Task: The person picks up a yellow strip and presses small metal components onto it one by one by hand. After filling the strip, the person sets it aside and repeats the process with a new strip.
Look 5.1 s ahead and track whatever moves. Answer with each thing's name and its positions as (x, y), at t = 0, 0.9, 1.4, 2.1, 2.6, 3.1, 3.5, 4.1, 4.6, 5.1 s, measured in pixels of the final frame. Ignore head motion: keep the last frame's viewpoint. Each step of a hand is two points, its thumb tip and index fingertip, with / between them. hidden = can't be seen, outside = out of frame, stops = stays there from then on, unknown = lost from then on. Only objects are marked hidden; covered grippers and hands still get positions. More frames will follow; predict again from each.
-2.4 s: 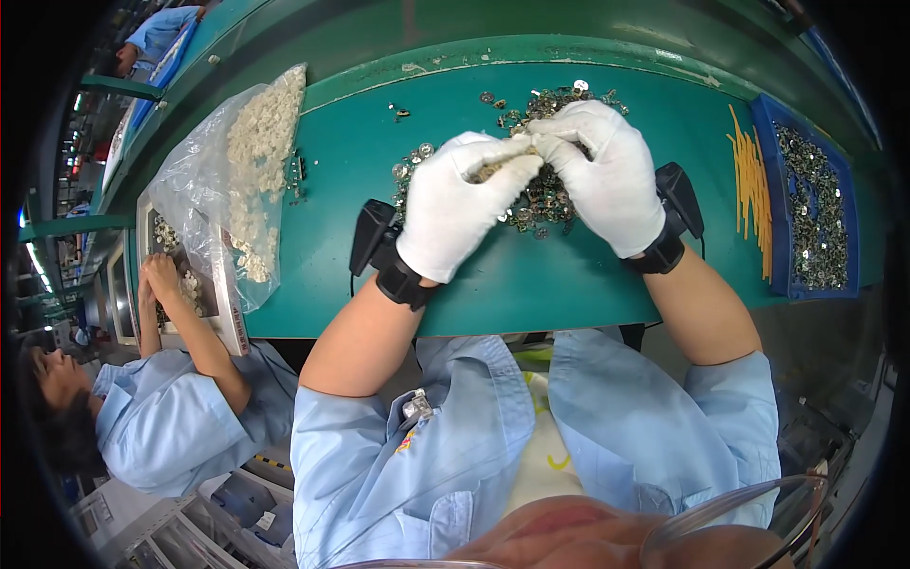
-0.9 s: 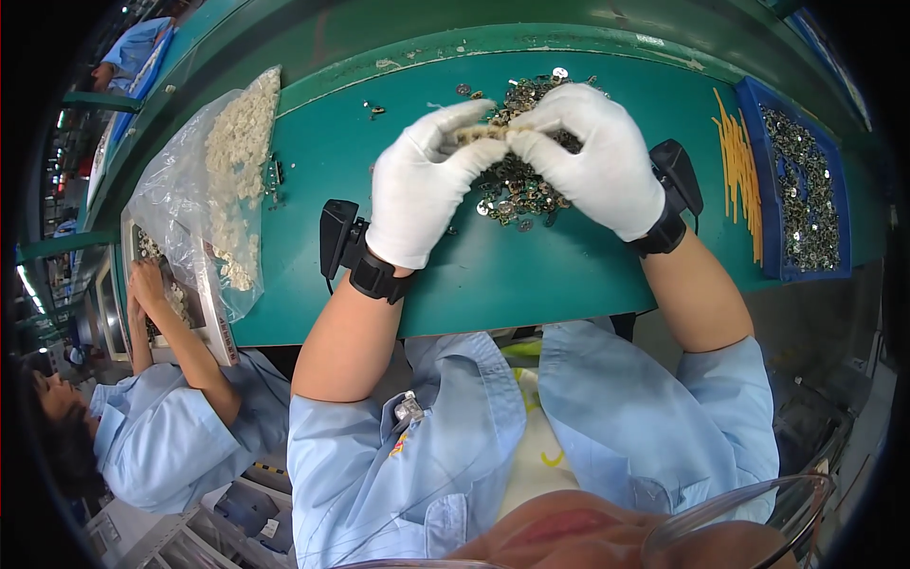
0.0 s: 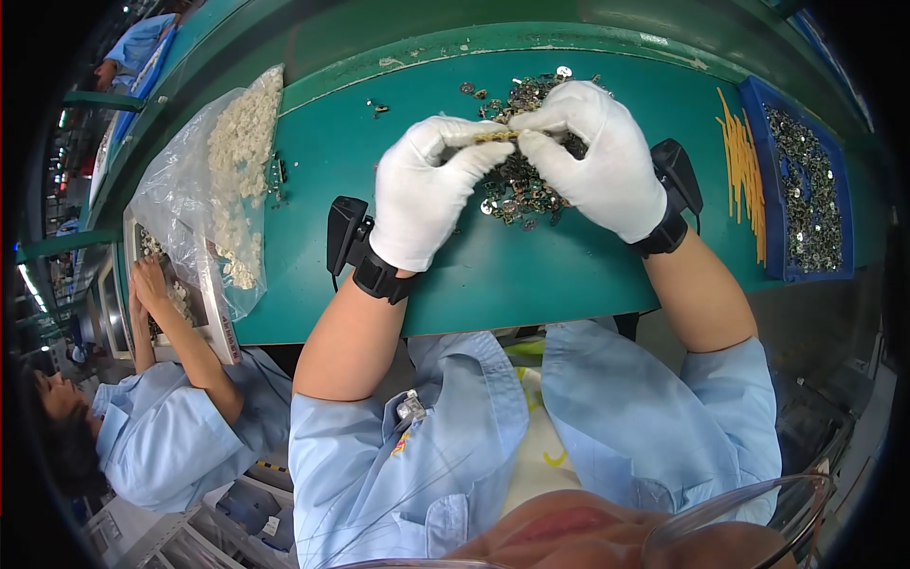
yellow circuit strip with metal components: (500, 137) (520, 146) (506, 146) (504, 134) (493, 135) (487, 136) (495, 125) hidden hidden hidden
yellow circuit strip with metal components: hidden hidden hidden hidden hidden hidden hidden (426, 149) (407, 155) (388, 137)
left hand: (503, 152)/(494, 135) (509, 163)/(509, 140) (502, 162)/(500, 142) (501, 154)/(497, 134) (505, 143)/(494, 136) (506, 149)/(483, 140) (492, 137)/(491, 131) (399, 88)/(405, 96) (407, 153)/(391, 142) (376, 108)/(379, 120)
right hand: (527, 140)/(521, 125) (529, 144)/(527, 130) (519, 153)/(511, 135) (511, 147)/(521, 136) (520, 130)/(515, 109) (532, 110)/(520, 91) (521, 130)/(505, 108) (549, 104)/(538, 94) (534, 103)/(524, 80) (538, 107)/(519, 88)

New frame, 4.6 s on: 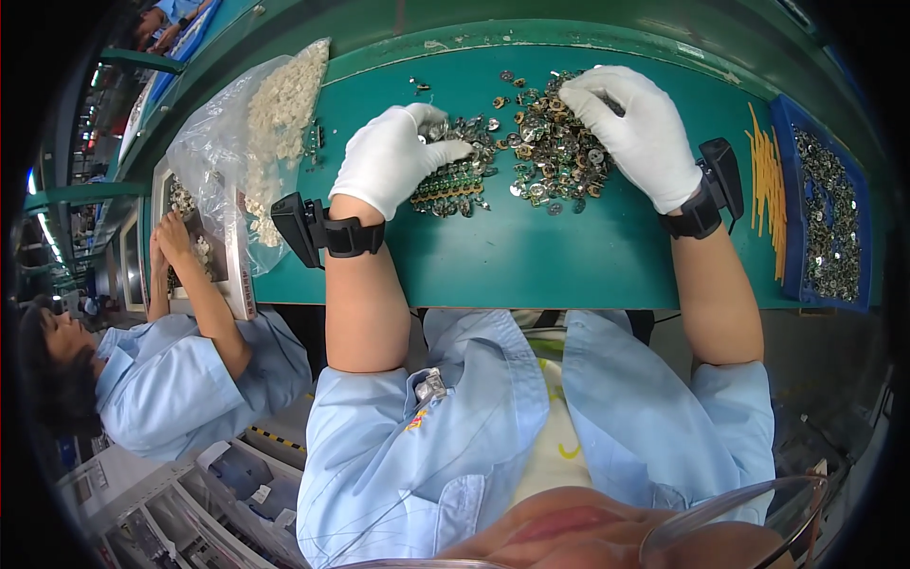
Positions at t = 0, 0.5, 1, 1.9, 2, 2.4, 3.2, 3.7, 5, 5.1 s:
yellow circuit strip with metal components: (449, 134) (433, 112) (444, 96) (510, 110) (510, 116) (515, 120) (544, 125) (545, 129) (544, 138) (541, 140)
left hand: (450, 131)/(435, 120) (425, 82)/(426, 95) (436, 83)/(433, 78) (519, 129)/(519, 117) (525, 132)/(524, 119) (542, 134)/(537, 108) (549, 145)/(545, 115) (559, 157)/(556, 106) (547, 153)/(549, 132) (550, 154)/(552, 134)
right hand: (580, 96)/(572, 73) (583, 100)/(566, 80) (583, 98)/(567, 76) (557, 120)/(552, 106) (563, 121)/(554, 107) (568, 117)/(566, 98) (575, 124)/(578, 111) (561, 133)/(562, 116) (567, 145)/(573, 132) (566, 149)/(574, 135)

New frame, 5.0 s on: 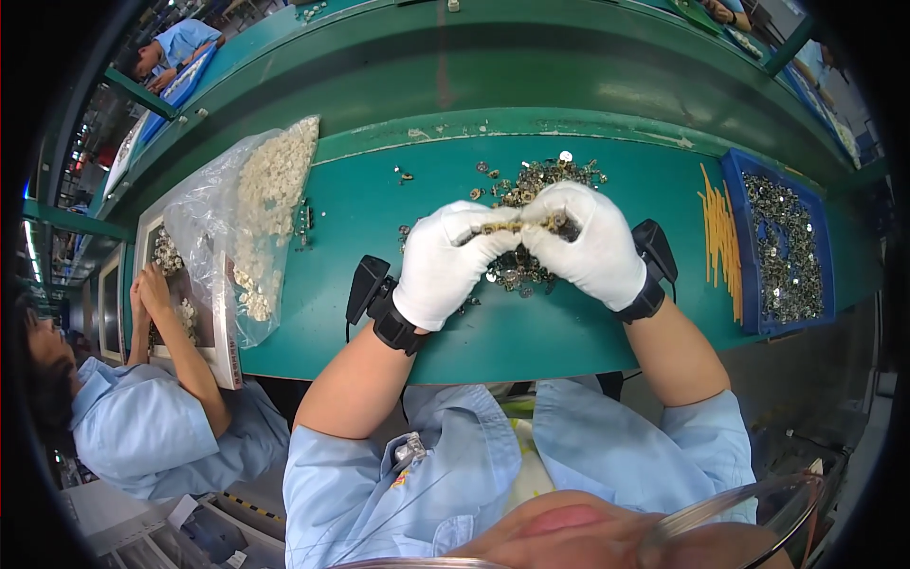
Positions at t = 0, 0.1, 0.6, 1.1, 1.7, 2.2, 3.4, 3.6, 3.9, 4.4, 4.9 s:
yellow circuit strip with metal components: (509, 226) (506, 229) (501, 228) (472, 199) (488, 208) (490, 198) (496, 207) (503, 219) (513, 218) (500, 208) (515, 217)
left hand: (512, 241)/(514, 222) (515, 242)/(516, 224) (511, 240)/(513, 220) (487, 205)/(489, 194) (499, 217)/(500, 205) (497, 209)/(500, 192) (505, 221)/(505, 200) (512, 234)/(511, 210) (512, 233)/(508, 216) (505, 223)/(498, 209) (512, 235)/(504, 225)
right hand: (529, 233)/(534, 221) (528, 237)/(535, 225) (525, 230)/(532, 229) (534, 211)/(533, 201) (546, 208)/(547, 190) (555, 202)/(551, 188) (546, 207)/(535, 186) (529, 226)/(525, 207) (531, 226)/(542, 217) (543, 207)/(543, 193) (533, 225)/(526, 209)

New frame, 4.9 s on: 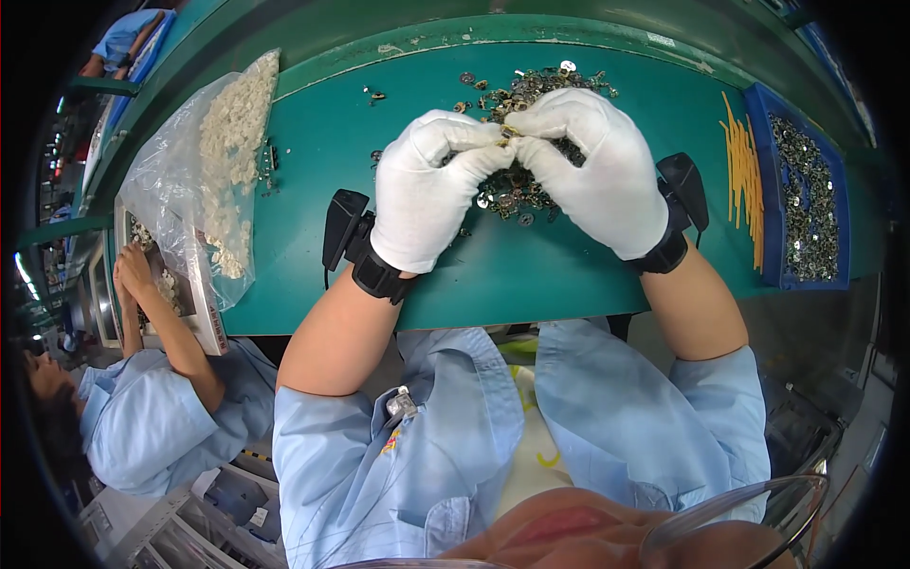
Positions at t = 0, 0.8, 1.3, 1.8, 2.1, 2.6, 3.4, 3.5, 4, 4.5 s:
yellow circuit strip with metal components: (506, 134) (500, 138) (476, 121) hidden hidden hidden hidden hidden hidden hidden
yellow circuit strip with metal components: hidden hidden hidden hidden hidden hidden (407, 140) (409, 132) (469, 144) (471, 120)
left hand: (503, 156)/(493, 144) (501, 156)/(483, 152) (490, 137)/(476, 131) (493, 139)/(490, 131) (474, 125)/(476, 118) (471, 115)/(478, 107) (407, 155)/(389, 137) (409, 145)/(394, 132) (476, 126)/(483, 130) (477, 133)/(481, 117)
right hand: (529, 143)/(520, 124) (512, 146)/(521, 131) (540, 113)/(536, 107) (546, 106)/(549, 100) (545, 102)/(544, 84) (528, 130)/(522, 106) (565, 96)/(546, 70) (564, 93)/(548, 68) (514, 147)/(509, 121) (524, 133)/(517, 118)

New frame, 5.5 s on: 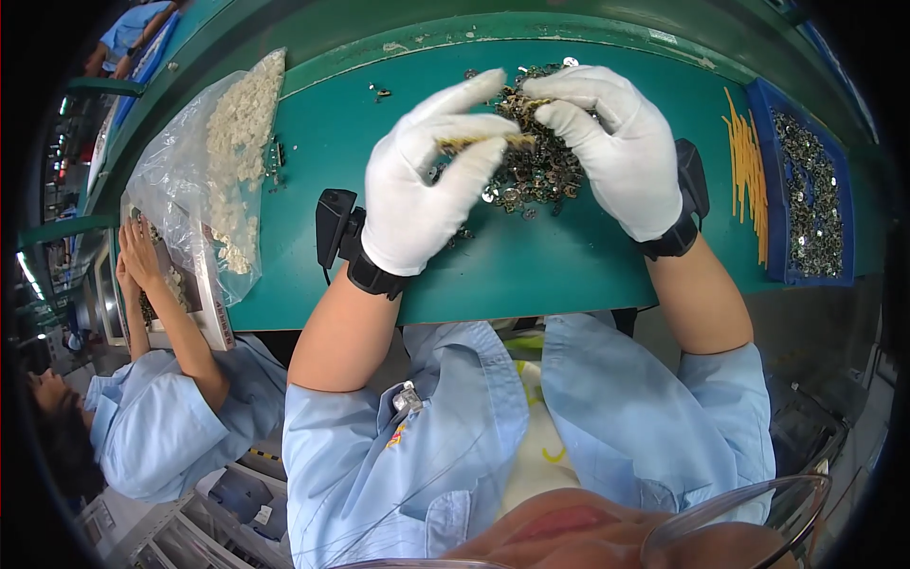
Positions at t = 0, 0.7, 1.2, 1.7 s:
yellow circuit strip with metal components: (483, 141) (498, 135) (476, 113) (490, 110)
left hand: (495, 148)/(502, 127) (513, 139)/(515, 122) (491, 118)/(497, 105) (498, 120)/(500, 105)
right hand: (541, 117)/(537, 100) (557, 93)/(545, 78) (556, 88)/(545, 64) (538, 108)/(527, 77)

